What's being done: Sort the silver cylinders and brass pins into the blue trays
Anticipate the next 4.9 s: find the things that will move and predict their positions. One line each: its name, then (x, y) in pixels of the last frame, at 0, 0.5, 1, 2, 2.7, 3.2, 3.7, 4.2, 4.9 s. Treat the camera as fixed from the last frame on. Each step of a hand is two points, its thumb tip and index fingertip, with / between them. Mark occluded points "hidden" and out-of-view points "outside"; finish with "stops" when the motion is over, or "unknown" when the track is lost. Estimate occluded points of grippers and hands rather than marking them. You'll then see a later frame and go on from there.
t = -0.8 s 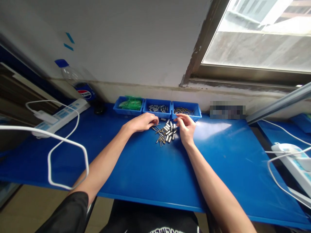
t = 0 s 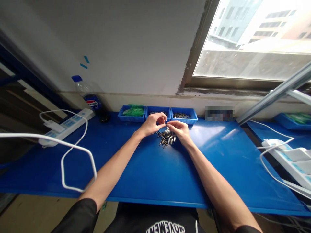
brass pin: (166, 123) (173, 120) hidden hidden hidden hidden hidden hidden hidden
brass pin: hidden hidden (161, 128) (175, 120) hidden hidden hidden hidden hidden
brass pin: hidden hidden hidden hidden (163, 125) (164, 129) (177, 119) hidden hidden
left hand: (166, 125)/(166, 121) (160, 135)/(160, 132) (156, 133)/(160, 130) (159, 133)/(160, 129) (163, 129)/(161, 125) (165, 131)/(163, 126) (161, 133)/(162, 130) (158, 129)/(162, 126) (160, 131)/(160, 132)
right hand: (168, 125)/(168, 123) (172, 119)/(173, 116) (174, 123)/(173, 121) (175, 123)/(175, 119) (172, 125)/(171, 123) (166, 130)/(166, 129) (177, 122)/(179, 115) (177, 123)/(175, 119) (176, 124)/(174, 121)

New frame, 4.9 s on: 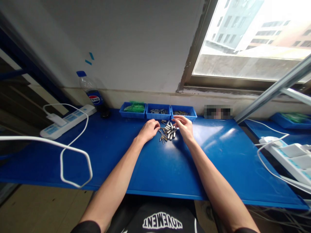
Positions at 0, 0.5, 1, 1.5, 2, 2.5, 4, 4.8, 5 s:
brass pin: hidden hidden hidden (160, 131) (163, 123) (166, 123) hidden hidden hidden
left hand: (160, 128)/(160, 129) (161, 126)/(161, 127) (164, 125)/(166, 123) (156, 125)/(161, 126) (162, 125)/(165, 117) (165, 126)/(165, 119) (163, 125)/(162, 121) stops
right hand: (175, 120)/(174, 118) (175, 120)/(173, 118) (170, 123)/(169, 122) (177, 119)/(177, 114) (174, 120)/(174, 117) (167, 125)/(167, 124) (172, 121)/(170, 119) (167, 124)/(167, 122) (166, 125)/(166, 123)

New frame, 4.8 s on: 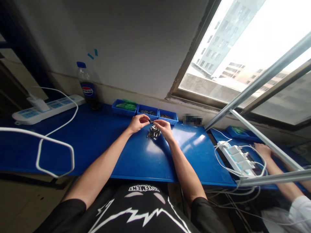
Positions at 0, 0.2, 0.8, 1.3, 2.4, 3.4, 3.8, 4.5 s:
brass pin: hidden hidden hidden hidden hidden (148, 130) (148, 130) (153, 123)
left hand: (151, 124)/(149, 120) (152, 124)/(150, 121) (149, 130)/(149, 128) (146, 129)/(149, 130) (148, 125)/(148, 125) (147, 127)/(148, 128) (149, 125)/(149, 127) (154, 124)/(151, 124)
right hand: (154, 123)/(154, 122) (153, 123)/(153, 122) (162, 119)/(164, 115) (162, 120)/(162, 117) (153, 124)/(153, 122) (163, 120)/(162, 118) (162, 120)/(162, 118) (155, 124)/(154, 124)

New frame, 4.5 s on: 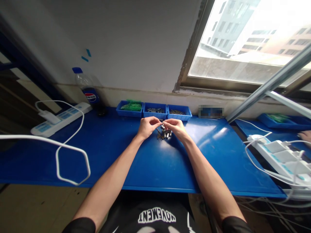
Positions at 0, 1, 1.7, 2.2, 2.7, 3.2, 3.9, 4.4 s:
brass pin: hidden (159, 120) (168, 118) hidden hidden hidden hidden hidden
left hand: (163, 123)/(160, 124) (157, 121)/(156, 121) (158, 128)/(158, 127) (158, 131)/(158, 131) (159, 123)/(158, 123) (162, 125)/(159, 123) (162, 134)/(161, 133) (158, 128)/(159, 127)
right hand: (164, 123)/(163, 124) (169, 120)/(167, 116) (169, 118)/(168, 118) (176, 116)/(176, 111) (171, 116)/(169, 116) (163, 123)/(163, 123) (175, 115)/(173, 114) (174, 116)/(172, 115)

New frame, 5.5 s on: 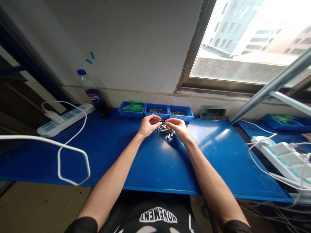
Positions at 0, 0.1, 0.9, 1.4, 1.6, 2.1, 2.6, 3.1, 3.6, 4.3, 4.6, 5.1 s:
brass pin: (163, 121) (169, 118) hidden hidden hidden hidden hidden hidden hidden hidden hidden hidden
brass pin: hidden hidden hidden hidden hidden hidden (159, 124) (163, 120) (164, 120) hidden hidden hidden
left hand: (162, 123)/(160, 120) (159, 125)/(158, 122) (158, 121)/(158, 120) (163, 123)/(161, 122) (162, 122)/(161, 122) (155, 129)/(158, 127) (156, 128)/(161, 125) (164, 122)/(162, 122) (163, 122)/(163, 122) (155, 126)/(160, 125) (159, 124)/(161, 120) (163, 124)/(162, 118)
right hand: (166, 123)/(166, 122) (170, 119)/(171, 116) (172, 119)/(171, 117) (166, 122)/(165, 122) (167, 121)/(166, 120) (174, 117)/(174, 115) (173, 118)/(172, 117) (166, 121)/(165, 121) (167, 121)/(167, 120) (175, 117)/(176, 112) (173, 118)/(173, 114) (166, 122)/(165, 122)

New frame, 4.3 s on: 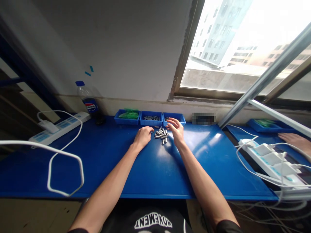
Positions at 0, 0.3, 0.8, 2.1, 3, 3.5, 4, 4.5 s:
brass pin: hidden hidden hidden hidden hidden (158, 127) (157, 128) (165, 122)
left hand: (150, 133)/(155, 132) (154, 130)/(155, 126) (157, 130)/(157, 125) (157, 130)/(157, 124) (151, 135)/(158, 130) (157, 130)/(157, 128) (159, 129)/(155, 130) (159, 134)/(158, 133)
right hand: (168, 123)/(169, 119) (167, 124)/(167, 121) (160, 129)/(160, 128) (160, 128)/(160, 127) (168, 122)/(167, 121) (164, 125)/(163, 125) (159, 130)/(159, 129) (169, 122)/(167, 121)

